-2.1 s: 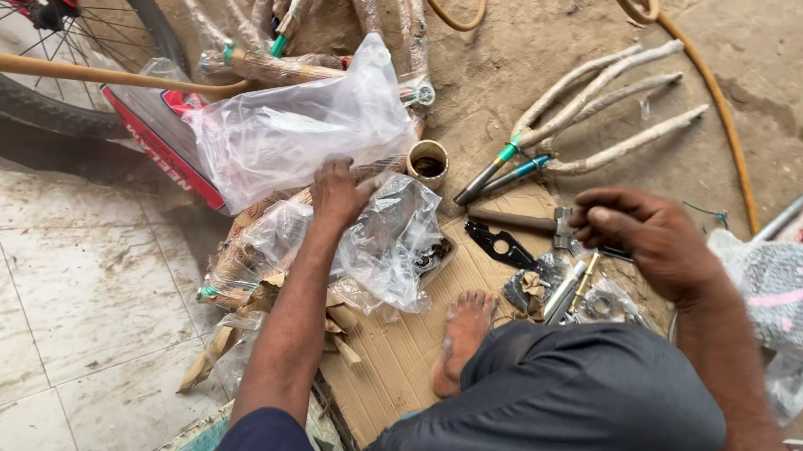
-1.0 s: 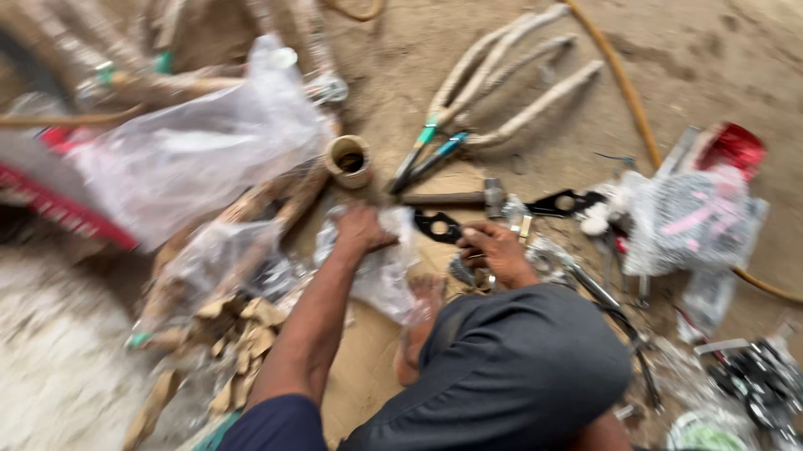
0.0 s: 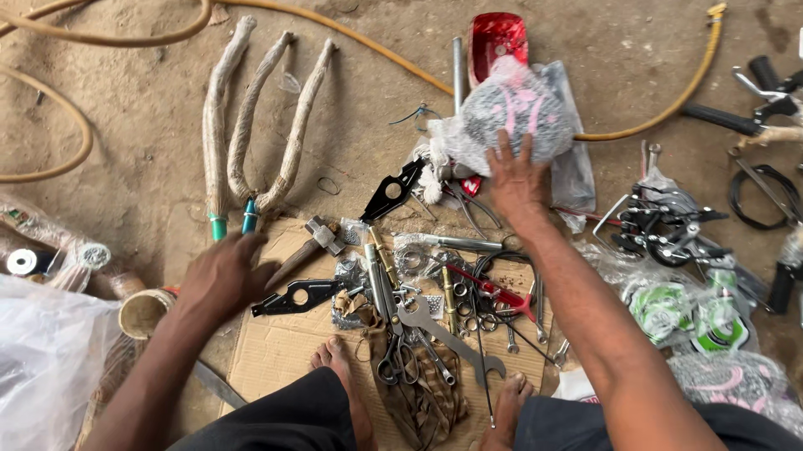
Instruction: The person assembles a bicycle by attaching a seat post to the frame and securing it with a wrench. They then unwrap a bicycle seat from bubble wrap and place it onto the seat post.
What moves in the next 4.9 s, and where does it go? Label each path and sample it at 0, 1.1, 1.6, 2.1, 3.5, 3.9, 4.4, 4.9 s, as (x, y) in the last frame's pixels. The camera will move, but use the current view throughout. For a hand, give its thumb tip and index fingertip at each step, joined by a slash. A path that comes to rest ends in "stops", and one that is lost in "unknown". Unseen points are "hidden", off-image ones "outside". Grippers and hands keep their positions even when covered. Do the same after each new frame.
wrapped bicycle frame: (107, 376) (107, 376) (107, 376) (107, 376) (107, 376) (107, 376) (115, 384) (24, 410)
orange grease can: (148, 313) (148, 313) (148, 313) (148, 313) outside outside stops
bubble-wrapped bicycle seat: (514, 115) (517, 156) stops
black metal plate with hole: (300, 297) (298, 302) (347, 261) (390, 241) hidden hidden hidden hidden
black metal plate with hole: (393, 190) (388, 211) (416, 274) hidden hidden hidden hidden hidden
left hand: (277, 267)/(262, 237) (317, 289)/(313, 275) (359, 263)/(354, 262) (411, 251)/(412, 248) outside outside outside outside
right hand: (506, 170)/(486, 140) (393, 207)/(395, 208) (422, 252)/(420, 242) (616, 256)/(620, 258) (299, 316)/(301, 305) (288, 322)/(290, 310) (304, 322)/(305, 311) (291, 308)/(291, 299)

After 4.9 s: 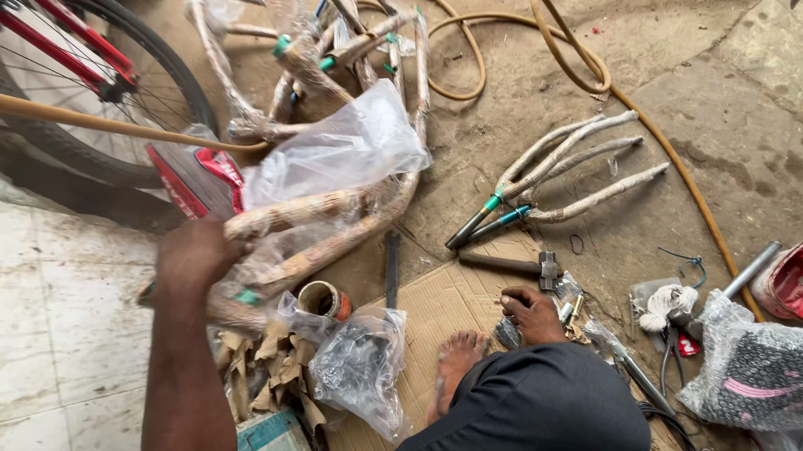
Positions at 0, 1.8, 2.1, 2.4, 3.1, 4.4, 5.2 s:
wrapped bicycle frame: (339, 200) (441, 158) (430, 139) (478, 155) (658, 277) (666, 253) (651, 258)
large clear plastic bag: (339, 157) (339, 157) (339, 157) (339, 157) (339, 157) (577, 288) (459, 93)
left hand: (251, 249)/(222, 237) (445, 1)/(449, 1) outside/(426, 8) outside/(450, 8) (720, 245)/(711, 255) (557, 248)/(566, 249) (495, 187)/(503, 143)
right hand: (505, 298)/(503, 293) (532, 372)/(547, 346) (554, 362)/(594, 358) (787, 423)/(794, 418) outside (754, 314)/(795, 279) (725, 316)/(775, 304)

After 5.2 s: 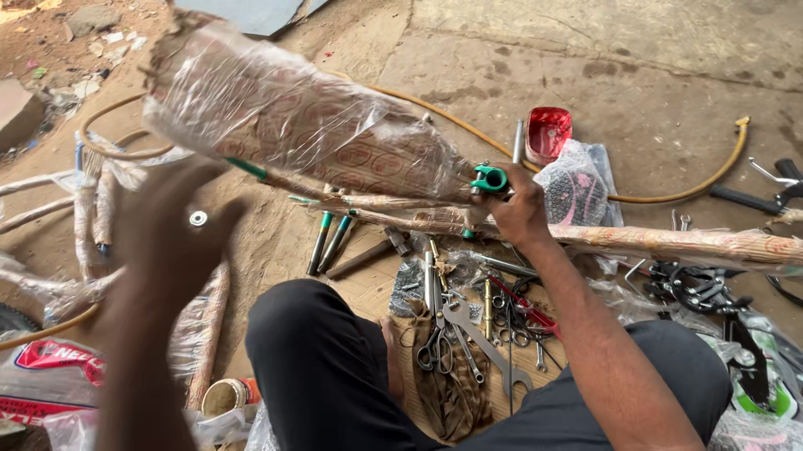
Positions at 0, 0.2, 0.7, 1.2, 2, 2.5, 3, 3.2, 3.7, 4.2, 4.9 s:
wrapped bicycle frame: (439, 188) (440, 201) (445, 209) (445, 215) (446, 228) stops
left hand: (237, 218)/(215, 186) (417, 123)/(404, 94) (418, 158)/(424, 170) (474, 189)/(479, 188) (469, 198)/(475, 203) (474, 205)/(481, 205) (478, 206)/(486, 204) (477, 208)/(488, 207) (488, 207)/(481, 203) (476, 211)/(485, 210) (483, 211)/(476, 206)
right hand: (474, 196)/(486, 170) (469, 211)/(481, 184) (474, 209)/(482, 181) (488, 209)/(516, 201) (467, 238)/(478, 243) (465, 239)/(477, 244) (473, 240)/(484, 249) (472, 239)/(485, 246) (472, 246)/(482, 252) (475, 244)/(475, 252) (472, 247)/(484, 249)

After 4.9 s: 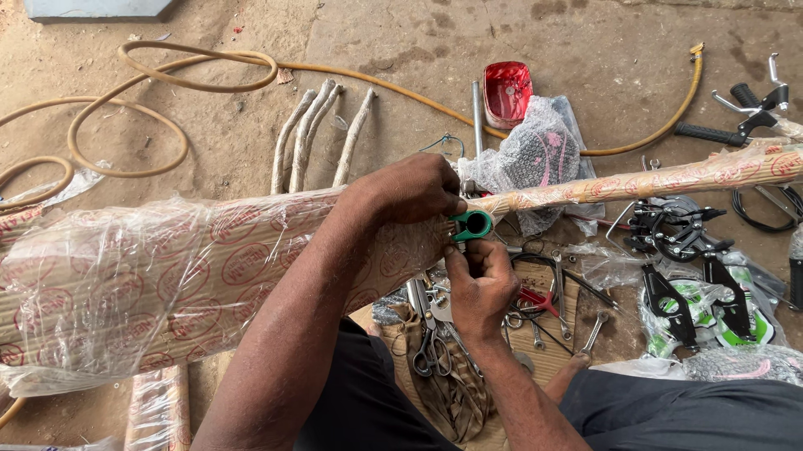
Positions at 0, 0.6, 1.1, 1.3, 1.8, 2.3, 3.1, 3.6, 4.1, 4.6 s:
wrapped bicycle frame: (417, 242) (418, 241) (418, 238) (418, 240) (416, 241) (415, 244) (405, 220) (405, 209) (405, 202) (408, 210)
metal seat post: (502, 251) (502, 251) (502, 251) (502, 251) (502, 251) (502, 251) (502, 251) (513, 264) (571, 268) (458, 149)
left hand: (458, 211)/(448, 204) (444, 214)/(460, 209) (443, 212)/(457, 205) (450, 216)/(458, 210) (450, 216)/(461, 204) (463, 224)/(459, 206) (447, 174)/(428, 177) (429, 161)/(425, 162) (419, 145)/(426, 138) (430, 165)/(444, 116)
right hand: (451, 251)/(465, 250) (465, 248)/(465, 256) (481, 276)/(478, 265) (481, 266)/(477, 243) (457, 243)/(459, 249) (460, 240)/(448, 256) (495, 256)/(489, 245) (487, 269)/(486, 242) (519, 201)/(517, 204) (440, 151)/(453, 126)

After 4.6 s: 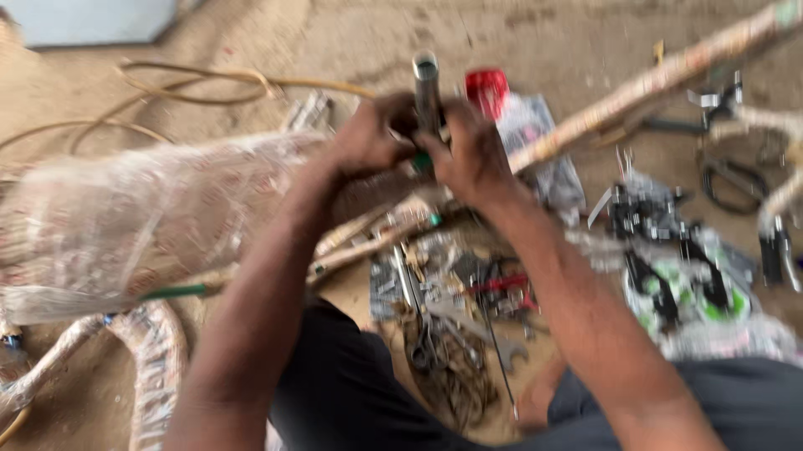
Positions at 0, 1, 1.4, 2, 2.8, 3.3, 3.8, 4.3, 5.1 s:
wrapped bicycle frame: (395, 194) (406, 192) (415, 175) (414, 189) (416, 177) (416, 173) (405, 187) (414, 179) (406, 179)
metal seat post: (428, 106) (421, 113) (414, 98) (391, 106) (388, 67) (392, 65) (378, 56) (382, 55) (393, 41)
silver ring wrench: hidden hidden (447, 314) (499, 172) (462, 138) (482, 149) (420, 178) (486, 78) (438, 158)
left hand: (413, 150)/(424, 105) (428, 126)/(415, 114) (428, 112)/(411, 111) (436, 115)/(414, 114) (434, 120)/(416, 120) (430, 105)/(410, 105) (437, 114)/(416, 115) (433, 114)/(415, 112) (430, 112)/(411, 111)
right hand: (421, 135)/(431, 109) (438, 329)/(440, 308) (450, 331)/(459, 330) (489, 150)/(488, 142) (453, 158)/(446, 126) (455, 161)/(459, 159) (410, 172)/(408, 183) (446, 142)/(466, 144) (424, 157)/(423, 166)

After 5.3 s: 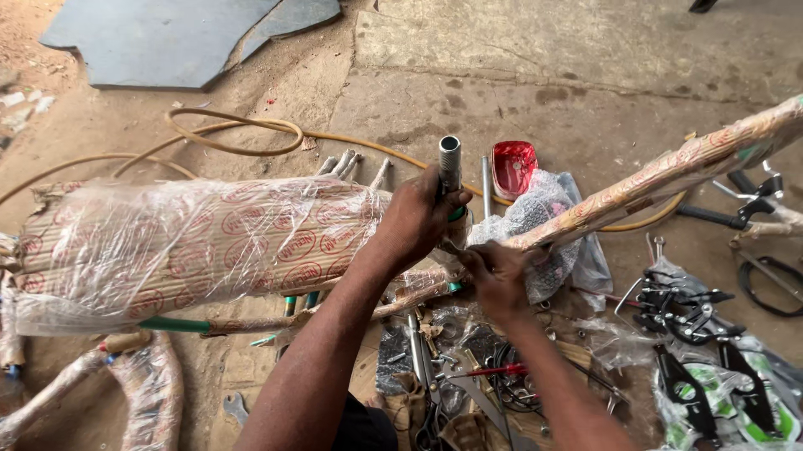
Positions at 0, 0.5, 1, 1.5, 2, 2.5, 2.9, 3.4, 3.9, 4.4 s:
wrapped bicycle frame: (439, 257) (440, 258) (446, 256) (442, 256) (443, 258) (442, 262) (444, 262) (446, 257) (448, 272) (440, 267)
silver ring wrench: (483, 261) (469, 253) (534, 179) (502, 242) (540, 191) (482, 254) (531, 180) (534, 207) (508, 247) (453, 265)
right hand: (455, 251)/(456, 250) (461, 235)/(458, 239) (480, 223)/(500, 215) (465, 241)/(486, 242) (471, 227)/(499, 218) (462, 249)/(464, 254) (463, 230)/(485, 215) (466, 234)/(494, 225) (466, 246)/(489, 244) (454, 246)/(445, 240)

